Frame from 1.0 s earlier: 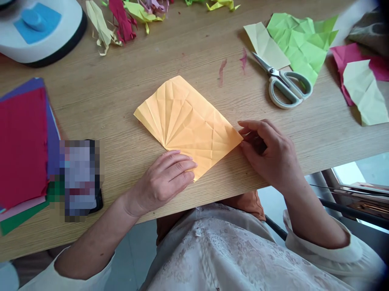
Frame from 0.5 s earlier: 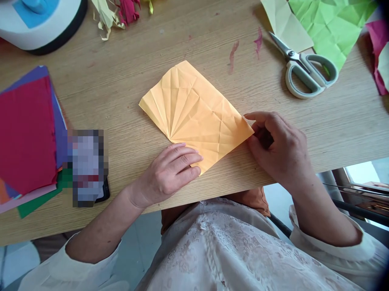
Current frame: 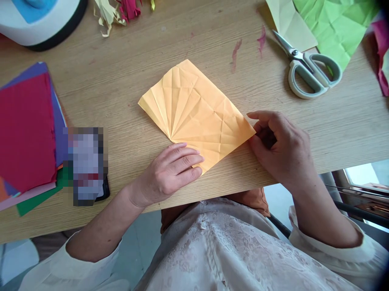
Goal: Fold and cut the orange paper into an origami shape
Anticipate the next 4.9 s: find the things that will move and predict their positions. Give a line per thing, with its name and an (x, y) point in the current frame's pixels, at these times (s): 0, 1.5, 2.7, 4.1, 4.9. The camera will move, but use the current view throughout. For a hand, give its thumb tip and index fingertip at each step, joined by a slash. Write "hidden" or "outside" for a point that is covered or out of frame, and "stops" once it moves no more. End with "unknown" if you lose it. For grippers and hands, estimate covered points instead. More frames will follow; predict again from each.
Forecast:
left hand: (196, 172)/(201, 177) (190, 177)/(199, 176) stops

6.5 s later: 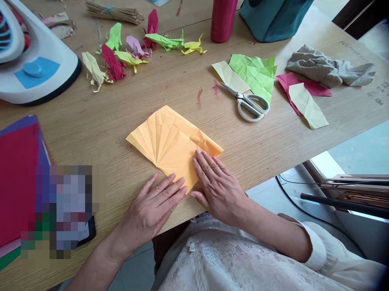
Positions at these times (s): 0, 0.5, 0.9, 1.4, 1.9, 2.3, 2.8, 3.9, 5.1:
orange creased paper sheet: (174, 147) (174, 148) (173, 147) (174, 148) (177, 148) (172, 144) (171, 152) (161, 175) (190, 185)
left hand: (170, 203)/(188, 190) (170, 203)/(188, 190) (171, 202)/(188, 190) (171, 202)/(188, 191) (172, 203)/(187, 191) (170, 203)/(188, 190) (169, 202)/(183, 187) (141, 116)/(133, 120) (178, 128)/(175, 137)
right hand: (190, 192)/(193, 160) (196, 184)/(200, 153) (210, 176)/(211, 149) (217, 153)/(217, 146) (209, 148)/(215, 148) (194, 177)/(212, 183) (196, 175)/(213, 183) (189, 134)/(198, 136) (177, 133)/(187, 135)

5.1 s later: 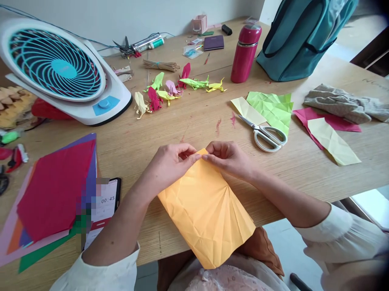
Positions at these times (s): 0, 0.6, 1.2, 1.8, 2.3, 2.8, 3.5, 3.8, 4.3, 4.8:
orange creased paper sheet: (205, 209) (201, 202) (201, 204) (187, 181) (182, 176) (179, 174) (186, 179) (183, 172) (183, 166) (183, 164)
left hand: (199, 155)/(196, 161) (181, 151)/(178, 163) (183, 152)/(181, 162) (160, 142)/(158, 151) (149, 138)/(147, 147) (146, 138)/(144, 146) (156, 145)/(154, 153) (149, 140)/(149, 149) (147, 140)/(147, 148) (144, 138)/(144, 148)
right hand: (199, 160)/(206, 160) (200, 169)/(208, 174) (200, 169)/(208, 174) (200, 171)/(210, 171) (202, 168)/(213, 172) (200, 169)/(220, 173) (206, 168)/(226, 170) (207, 162)/(215, 167) (209, 154)/(217, 159) (212, 145)/(228, 159)

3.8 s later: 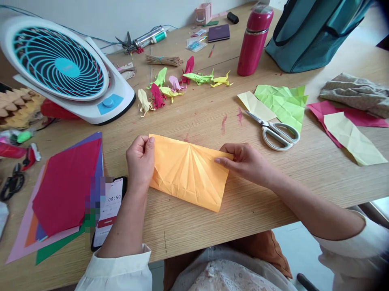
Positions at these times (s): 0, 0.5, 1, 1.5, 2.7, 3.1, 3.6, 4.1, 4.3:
orange creased paper sheet: (188, 171) (189, 166) (189, 163) (189, 163) (188, 178) (192, 182) (189, 180) stops
left hand: (153, 139)/(153, 148) (151, 138)/(152, 147) (149, 137)/(149, 147) (150, 137)/(149, 145) (205, 153)/(205, 149) (198, 150)/(197, 157) (190, 148)/(191, 154) (184, 145)/(185, 152) (186, 146)/(187, 152)
right hand: (213, 162)/(222, 166) (215, 154)/(224, 159) (220, 145)/(236, 159) (220, 144)/(236, 159) (218, 152)/(228, 163) (218, 151)/(221, 141) (217, 150)/(220, 150) (218, 150)/(221, 160) (215, 152)/(220, 161)

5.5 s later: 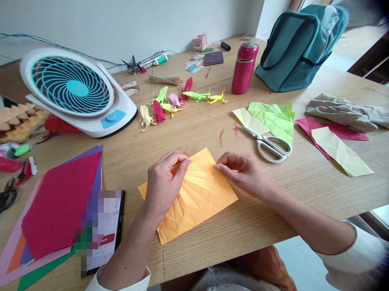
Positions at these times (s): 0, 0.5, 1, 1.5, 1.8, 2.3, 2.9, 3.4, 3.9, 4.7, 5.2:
orange creased paper sheet: (188, 194) (192, 195) (195, 204) (195, 203) (194, 203) stops
left hand: (188, 160)/(187, 166) (189, 160)/(189, 167) (201, 169)/(200, 174) (202, 169)/(200, 172) (201, 169)/(201, 168) (210, 183)/(215, 181) (210, 184)/(215, 177) (211, 185)/(217, 177) (209, 184)/(216, 175) (207, 189)/(215, 177) (203, 187)/(216, 175)
right hand: (214, 166)/(220, 174) (214, 166)/(219, 171) (217, 170)/(209, 173) (218, 172)/(210, 176) (219, 172)/(208, 176) (219, 172)/(208, 174) (229, 174)/(215, 173) (226, 174)/(216, 174) (226, 184)/(212, 186) (240, 223)/(220, 206) (217, 201)/(203, 200)

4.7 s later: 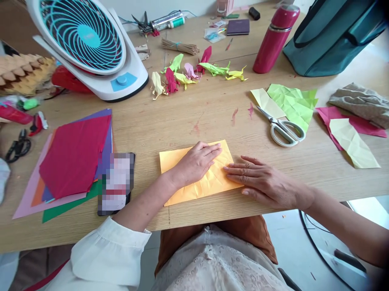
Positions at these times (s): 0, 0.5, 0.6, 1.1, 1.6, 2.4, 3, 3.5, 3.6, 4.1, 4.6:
left hand: (213, 161)/(223, 152) (210, 159)/(224, 150) (206, 156)/(223, 150) (207, 153)/(223, 145) (209, 157)/(223, 146) (223, 166)/(227, 151) (231, 183)/(228, 149) (229, 177)/(226, 150) (228, 175)/(226, 149) (227, 174)/(225, 149) (225, 184)/(227, 152)
right hand: (241, 192)/(225, 176) (224, 170)/(210, 168) (221, 166)/(210, 167) (210, 185)/(192, 175) (222, 228)/(196, 193) (217, 263)/(199, 232) (211, 227)/(200, 202) (207, 215)/(204, 184) (205, 214)/(205, 182) (206, 204)/(209, 171) (217, 208)/(222, 173)

